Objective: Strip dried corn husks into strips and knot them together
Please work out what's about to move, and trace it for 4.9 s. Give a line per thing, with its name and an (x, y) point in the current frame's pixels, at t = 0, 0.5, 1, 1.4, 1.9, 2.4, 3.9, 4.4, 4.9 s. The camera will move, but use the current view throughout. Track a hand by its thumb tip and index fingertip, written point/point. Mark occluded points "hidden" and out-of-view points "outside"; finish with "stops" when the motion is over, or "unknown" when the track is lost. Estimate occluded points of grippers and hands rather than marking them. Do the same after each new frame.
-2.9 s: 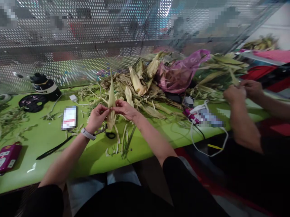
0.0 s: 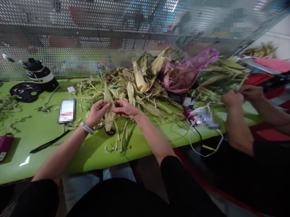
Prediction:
wide pale corn husk: (108, 104) (107, 103) (108, 103) (111, 105) (109, 93) (108, 79) stops
narrow corn husk strip: hidden hidden hidden hidden (136, 101) (119, 105) (81, 109) (60, 99) (64, 114)
left hand: (112, 104)/(110, 106) (112, 109)/(111, 108) (110, 109)/(109, 109) (113, 111)/(112, 112) unknown
right hand: (112, 112)/(115, 109) (110, 110)/(115, 108) (113, 110)/(113, 110) (120, 101)/(118, 103) (132, 88)/(134, 90) (123, 99)/(119, 97) (114, 106)/(113, 108) (110, 133)/(108, 125) (115, 133)/(112, 129)

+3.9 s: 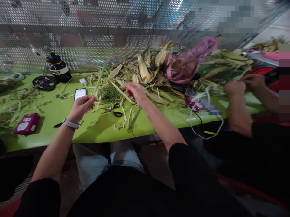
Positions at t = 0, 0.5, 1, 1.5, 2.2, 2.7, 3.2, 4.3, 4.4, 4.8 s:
narrow corn husk strip: (97, 88) (80, 80) (81, 94) (85, 96) (88, 101) (93, 102) (91, 102) (111, 116) (111, 114) (109, 111)
black-handled scissors: (113, 110) (113, 110) (116, 114) (120, 105) (110, 104) (111, 104) (110, 104) (115, 94) (120, 92) (123, 90)
left hand: (96, 99)/(96, 102) (95, 95)/(92, 96) (93, 95)/(90, 94) (93, 95)/(88, 96) (97, 96)/(92, 98) (102, 98)/(97, 100) (102, 98)/(96, 100) (112, 130)/(108, 131) (112, 130)/(108, 130) (110, 104)/(116, 109)
right hand: (123, 87)/(122, 91) (118, 114)/(117, 108) (122, 114)/(119, 111) (124, 110)/(121, 106) (106, 107)/(112, 108) (106, 108)/(112, 107) (107, 107)/(113, 107) (113, 104)/(113, 101) (114, 101)/(115, 98) (117, 99)/(118, 96)

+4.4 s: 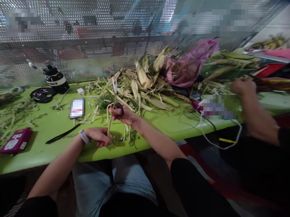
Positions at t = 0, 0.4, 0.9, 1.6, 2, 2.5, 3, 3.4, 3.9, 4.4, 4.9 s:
narrow corn husk strip: (109, 127) (106, 124) (97, 105) (101, 110) (103, 110) (105, 113) (111, 115) (111, 116) (111, 111) (112, 110) (106, 101)
black-handled scissors: (116, 102) (119, 100) (120, 108) (122, 101) (125, 102) (127, 99) (128, 97) stops
left hand: (111, 145)/(106, 146) (106, 115)/(113, 120) (97, 109)/(99, 110) (102, 112)/(103, 112) (103, 112)/(103, 114) (106, 114)/(107, 115) (111, 116)/(112, 119) (114, 119)/(112, 117) (106, 115)/(105, 115) (110, 108)/(106, 109) (112, 105)/(111, 108)
right hand: (110, 112)/(112, 109) (113, 110)/(115, 106) (114, 112)/(119, 109) (117, 107)/(124, 107) (123, 105)/(128, 106) (120, 103)/(118, 102) (116, 110)/(116, 109) (115, 116)/(114, 116) (119, 112)/(119, 113) (115, 114)/(116, 115) (111, 110)/(112, 110)

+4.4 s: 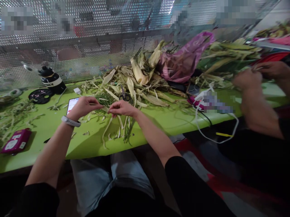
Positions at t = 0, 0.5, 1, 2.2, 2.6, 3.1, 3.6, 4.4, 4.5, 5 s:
narrow corn husk strip: (105, 108) (99, 101) (96, 104) stops
left hand: (103, 107)/(99, 108) (105, 104)/(104, 107) (101, 105)/(100, 111) (101, 106)/(102, 110) (101, 107)/(103, 111) (101, 106)/(103, 111) (102, 107)/(103, 111) (103, 108)/(105, 113) (103, 108)/(105, 113) (103, 110)/(103, 110)
right hand: (108, 113)/(109, 113) (104, 109)/(106, 109) (105, 116)/(103, 113) (104, 112)/(108, 106) (104, 112)/(107, 108) (104, 112)/(107, 108) (105, 112)/(107, 110) (105, 113)/(107, 112) (105, 113)/(107, 113) (106, 114)/(106, 108)

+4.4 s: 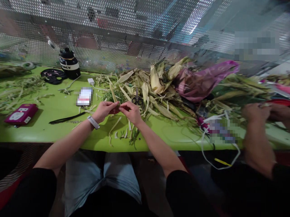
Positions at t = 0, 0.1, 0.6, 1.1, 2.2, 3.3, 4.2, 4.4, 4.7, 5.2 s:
narrow corn husk strip: (115, 98) (114, 98) (114, 98) (115, 100) (116, 99) (115, 101) (119, 103) (121, 102) (123, 102) (120, 102)
left hand: (120, 103)/(119, 108) (120, 103)/(119, 108) (120, 105)/(118, 105) (121, 106)/(116, 108) (122, 109)/(120, 105) (117, 109)/(115, 107) (120, 113)/(118, 111) stops
right hand: (119, 108)/(120, 108) (119, 109)/(120, 109) (121, 109)/(122, 104) (120, 109)/(121, 109) (121, 105)/(123, 100) (125, 109)/(120, 109) (124, 112)/(122, 112) (124, 111)/(122, 111) (123, 110)/(123, 111) (123, 110)/(125, 112)

